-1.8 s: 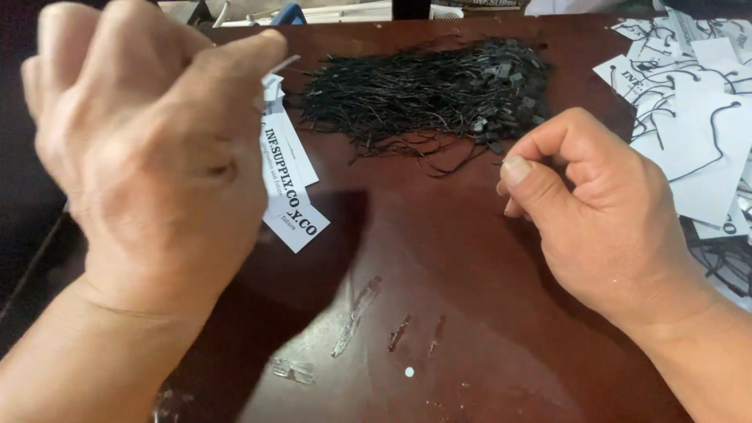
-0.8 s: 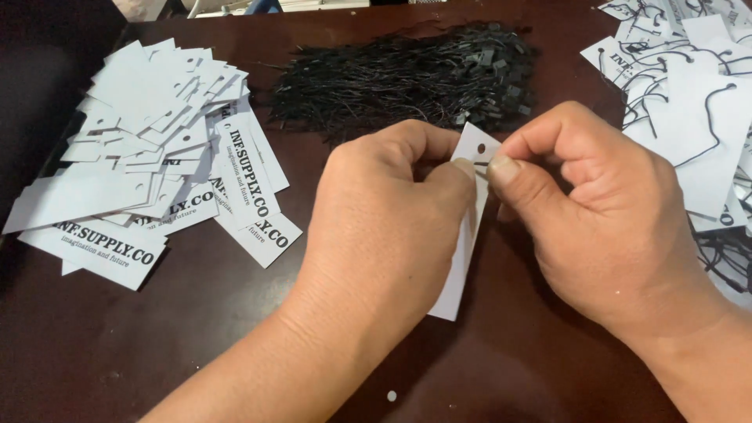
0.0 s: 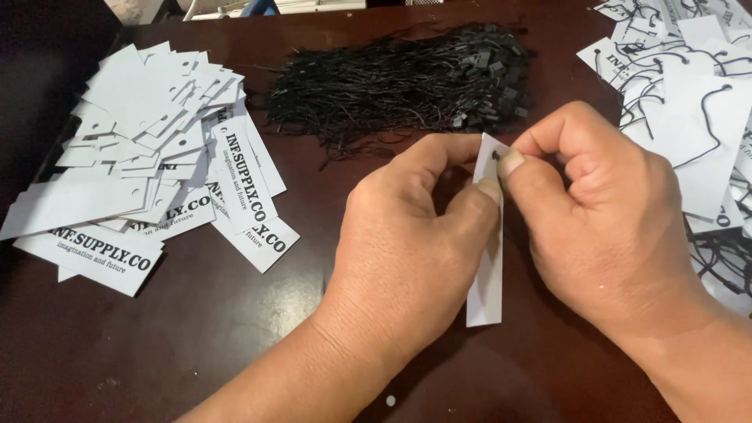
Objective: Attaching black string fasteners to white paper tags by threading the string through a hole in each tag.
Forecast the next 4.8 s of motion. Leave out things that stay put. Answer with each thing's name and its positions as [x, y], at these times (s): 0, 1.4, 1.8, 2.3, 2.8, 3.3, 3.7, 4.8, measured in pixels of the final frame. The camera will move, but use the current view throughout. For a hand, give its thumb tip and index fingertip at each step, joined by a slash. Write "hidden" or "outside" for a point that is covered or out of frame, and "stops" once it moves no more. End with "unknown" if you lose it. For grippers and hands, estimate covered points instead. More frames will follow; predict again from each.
white paper tag: [486, 233] [553, 173] [557, 120] [632, 93] outside outside outside hidden
black string fastener: [497, 156] [537, 117] [550, 105] [616, 65] outside hidden hidden hidden
left hand: [479, 191]/[505, 157] [420, 144]/[413, 159] [474, 199]/[469, 218] [500, 226]/[485, 229] [482, 200]/[471, 216] [355, 113]/[358, 119] [349, 124]/[353, 128] [395, 157]/[398, 170]
right hand: [522, 162]/[525, 177] [566, 139]/[574, 115] [568, 139]/[568, 105] [661, 94]/[662, 63] outside unknown

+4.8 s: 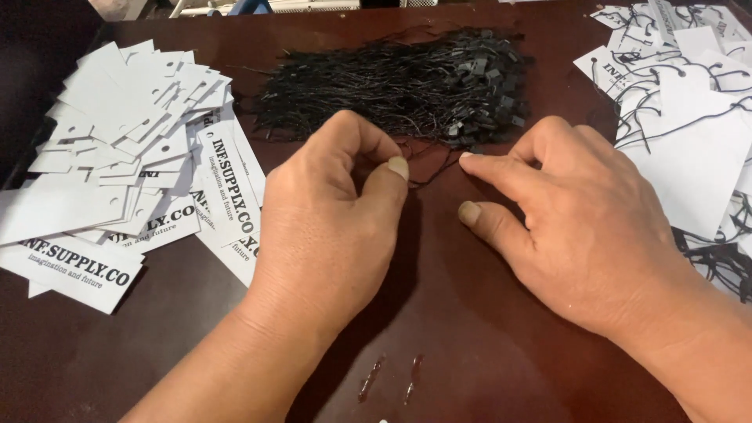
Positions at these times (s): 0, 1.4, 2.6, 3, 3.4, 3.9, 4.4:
black string fastener: [437, 172] [504, 147] hidden [499, 227] [445, 205] [444, 212] [468, 245]
left hand: [390, 168]/[392, 181] [406, 190]/[403, 192] [433, 138]/[441, 130] [367, 137]/[399, 120] [438, 183]/[440, 119] [426, 190]/[443, 134] [145, 115]/[99, 94]
right hand: [471, 212]/[472, 160] [578, 153]/[563, 141] unknown

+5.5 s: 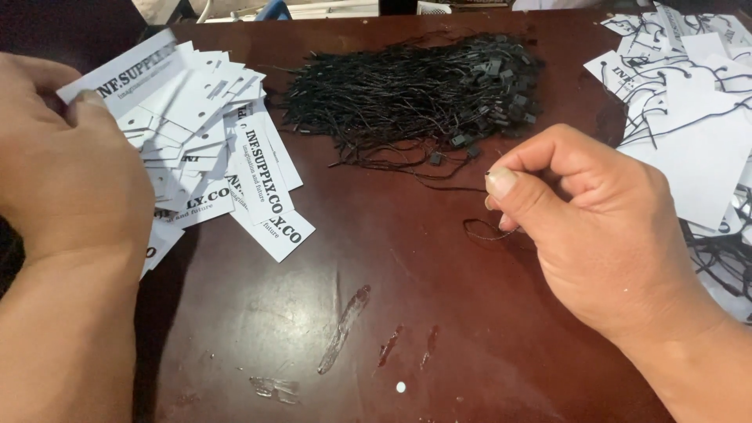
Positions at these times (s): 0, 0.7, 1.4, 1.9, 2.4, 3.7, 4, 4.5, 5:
white paper tag: [127, 78] [438, 170] [504, 170] [496, 223] [487, 222] [498, 266] [503, 266] [502, 219] [498, 225]
black string fastener: [482, 230] [511, 233] [517, 237] [490, 254] [487, 227] [495, 294] [498, 298] [492, 166] [483, 196]
left hand: [75, 98]/[80, 87] [382, 165]/[381, 132] [477, 106]/[475, 94] [515, 145]/[533, 150] [484, 143]/[515, 157] [483, 171]/[475, 185] [482, 172]/[461, 187] [464, 159]/[452, 174] [431, 132]/[428, 151]
right hand: [498, 181]/[500, 198] [507, 174]/[505, 182] [516, 164]/[523, 180] [526, 151]/[535, 161] [533, 154]/[525, 163] [509, 178]/[494, 194] [516, 176]/[495, 206] [519, 181]/[503, 172] [518, 188]/[524, 107]

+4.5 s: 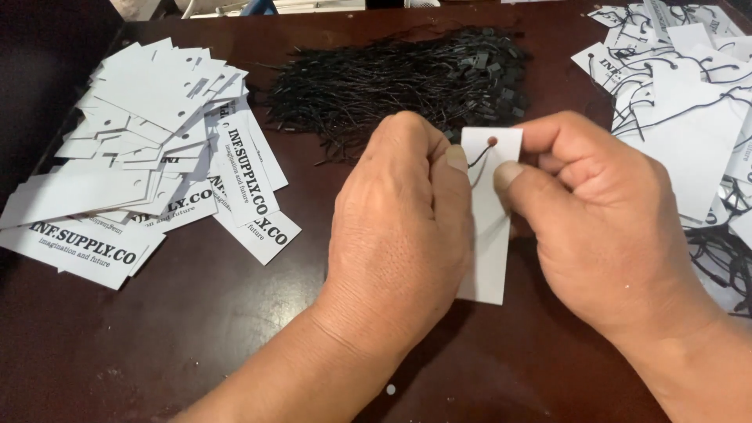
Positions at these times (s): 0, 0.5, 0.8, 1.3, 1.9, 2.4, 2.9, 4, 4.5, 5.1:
white paper tag: [489, 216] [487, 222] [495, 220] [513, 204] [556, 133] [585, 121] [615, 131] outside stops
black string fastener: [478, 162] [469, 192] [492, 219] [494, 175] [553, 112] [578, 65] [619, 89] outside stops
left hand: [450, 155]/[438, 171] [415, 128]/[412, 148] [412, 123]/[406, 141] [448, 156]/[450, 145] [448, 164]/[453, 158] [466, 181]/[477, 176] [499, 204]/[502, 196] [438, 156]/[455, 156] [399, 157]/[419, 156] [403, 160]/[423, 164]
right hand: [506, 176]/[490, 167] [506, 183]/[510, 101] [507, 175]/[494, 128] [508, 164]/[523, 106] [549, 143]/[594, 78] [597, 122]/[623, 97] [645, 141]/[642, 106] outside [498, 183]/[475, 152] [501, 180]/[497, 161]

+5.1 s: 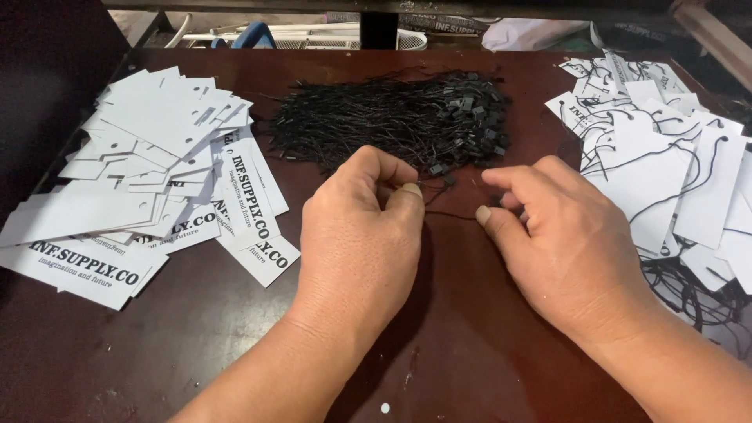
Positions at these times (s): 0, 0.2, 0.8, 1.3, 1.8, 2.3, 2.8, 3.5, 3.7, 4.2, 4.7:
black string fastener: [449, 215] [450, 218] [470, 207] [485, 205] [473, 223] [482, 192] [483, 188] [473, 229] [473, 228] [466, 229] [473, 235]
left hand: [401, 194]/[419, 198] [401, 196]/[419, 201] [443, 216]/[455, 179] [426, 201]/[432, 206] [451, 217]/[461, 218] [410, 192]/[420, 187] [388, 172]/[383, 191] [474, 202]/[454, 206] [472, 207]/[452, 211] [463, 214]/[442, 216] [471, 217]/[459, 205]
right hand: [487, 212]/[483, 194] [491, 211]/[487, 202] [503, 206]/[513, 210] [540, 197]/[521, 189] [468, 233]/[469, 234] [521, 190]/[511, 204] [533, 189]/[518, 202] [459, 245]/[464, 184] [465, 230]/[472, 228] [462, 240]/[470, 208] [456, 248]/[460, 246]

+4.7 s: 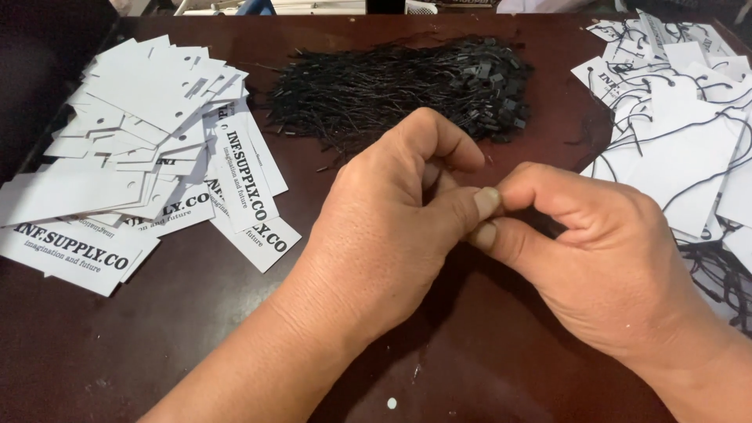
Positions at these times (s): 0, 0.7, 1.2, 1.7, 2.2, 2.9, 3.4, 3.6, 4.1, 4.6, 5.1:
black string fastener: [493, 215] [468, 214] [452, 208] [460, 215] [460, 213] [459, 213] [461, 211] [463, 208] [486, 196] [512, 182] [515, 171]
white paper tag: [134, 96] [134, 96] [134, 96] [122, 87] [120, 85] [192, 99] [237, 103] [325, 109] [433, 144] [494, 164] [497, 157]
left hand: [490, 196]/[475, 181] [318, 114]/[318, 132] [182, 109]/[130, 77] [135, 89]/[128, 135] [93, 87]/[102, 84] [191, 81]/[200, 97] [268, 86]/[263, 100] [313, 82]/[349, 70] [496, 165]/[551, 108] [461, 176]/[474, 172] [457, 191]/[477, 157]
right hand: [470, 231]/[475, 228] [482, 215]/[488, 231] [466, 214]/[469, 233] [474, 222]/[476, 236] [475, 220]/[477, 235] [475, 221]/[477, 234] [475, 217]/[477, 232] [476, 213]/[475, 230] [485, 210]/[495, 208] [511, 187]/[514, 180] [523, 163]/[515, 167]

